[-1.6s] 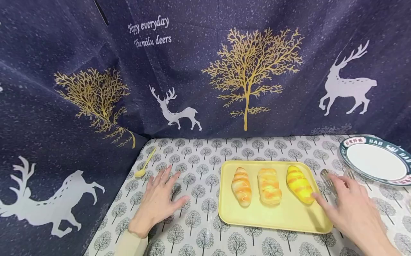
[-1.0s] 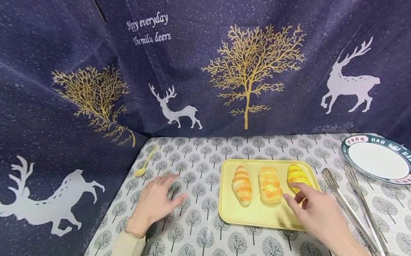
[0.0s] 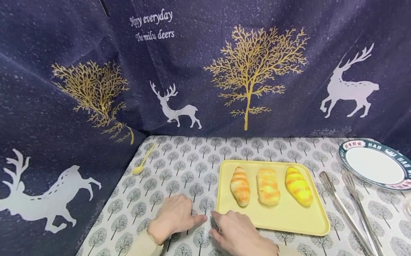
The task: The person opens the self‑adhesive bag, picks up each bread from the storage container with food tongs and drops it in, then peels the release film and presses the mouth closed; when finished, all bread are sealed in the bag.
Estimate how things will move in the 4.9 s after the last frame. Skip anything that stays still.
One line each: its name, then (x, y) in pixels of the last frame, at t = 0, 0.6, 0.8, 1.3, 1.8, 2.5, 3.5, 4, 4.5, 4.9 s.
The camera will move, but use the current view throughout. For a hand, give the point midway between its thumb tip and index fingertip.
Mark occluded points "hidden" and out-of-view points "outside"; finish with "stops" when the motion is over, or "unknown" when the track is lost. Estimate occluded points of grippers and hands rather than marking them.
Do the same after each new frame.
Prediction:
left hand: (196, 220) (194, 219) (192, 218) (194, 218) (195, 209) (191, 212) (194, 212) (191, 204) (191, 202) (199, 204)
right hand: (212, 226) (208, 229) (206, 224) (209, 225) (210, 226) (208, 224) (209, 223) (211, 224) (194, 222) (191, 223)

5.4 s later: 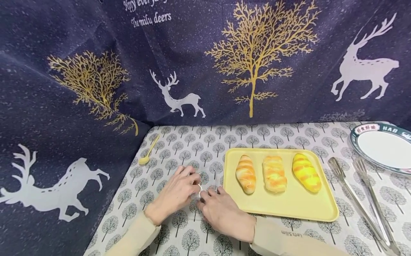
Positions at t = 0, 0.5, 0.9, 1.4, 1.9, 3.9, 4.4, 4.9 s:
right hand: (200, 213) (194, 210) (195, 208) (201, 207) (220, 201) unknown

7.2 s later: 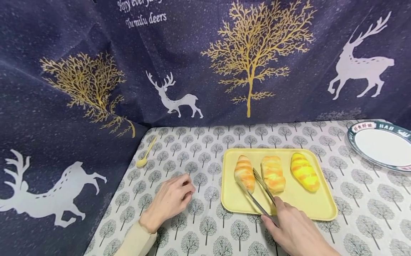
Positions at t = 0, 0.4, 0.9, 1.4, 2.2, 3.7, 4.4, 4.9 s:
metal food tongs: (265, 202) (265, 202) (268, 200) (263, 204) (245, 209) (218, 201) (214, 200) (213, 200)
tapered orange-striped croissant: (245, 174) (245, 174) (247, 172) (237, 181) (214, 194) (198, 193) (195, 193) (178, 183)
left hand: (190, 194) (191, 194) (191, 194) (191, 193) (191, 194) (196, 197) (195, 196) (201, 198)
right hand: (267, 210) (267, 212) (271, 214) (271, 217) (252, 220) (227, 212) (225, 214) (218, 204)

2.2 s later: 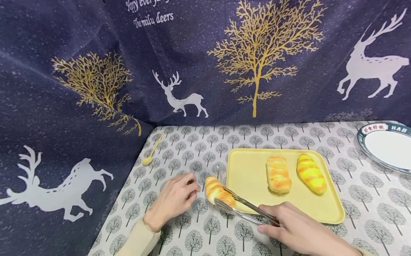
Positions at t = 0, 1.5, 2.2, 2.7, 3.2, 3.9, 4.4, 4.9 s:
metal food tongs: (249, 210) (222, 201) (218, 199) (217, 199) (212, 193) (205, 192) (211, 195) (254, 206)
tapered orange-striped croissant: (218, 193) (203, 192) (200, 192) (183, 182) (180, 175) (172, 177) stops
left hand: (196, 192) (200, 196) (199, 195) (205, 197) (202, 198) (199, 193) (198, 190) (196, 188)
right hand: (256, 221) (231, 212) (229, 214) (222, 203) (213, 198) (202, 199) (221, 210) (257, 220)

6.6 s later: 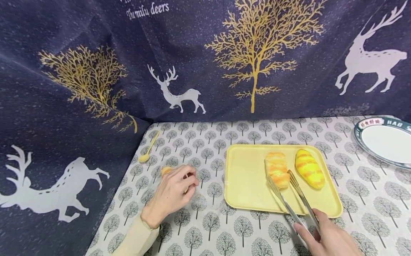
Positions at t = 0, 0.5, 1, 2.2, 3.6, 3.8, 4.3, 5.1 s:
metal food tongs: (297, 206) (299, 202) (303, 201) (296, 206) (238, 194) (230, 193) (221, 191) (220, 193)
rectangular orange-striped bread: (277, 171) (277, 168) (277, 167) (253, 176) (205, 179) (201, 177) (192, 174) (196, 177)
right hand: (302, 219) (309, 220) (313, 219) (313, 227) (248, 207) (242, 206) (229, 204) (235, 206)

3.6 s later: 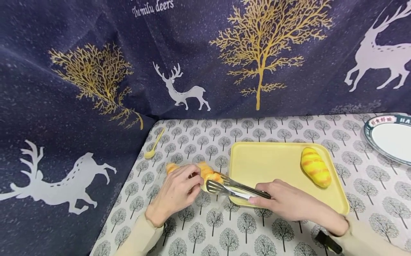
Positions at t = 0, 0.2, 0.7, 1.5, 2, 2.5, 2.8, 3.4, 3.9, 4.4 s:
metal food tongs: (241, 191) (234, 190) (225, 187) (224, 189) (250, 197) (279, 197) (304, 196) (342, 193) (343, 196) (344, 197)
rectangular orange-striped bread: (209, 176) (205, 174) (196, 170) (199, 173) stops
right hand: (252, 204) (245, 203) (232, 201) (239, 203) (260, 212) (290, 215) (311, 214) (353, 211) (353, 214) (353, 214)

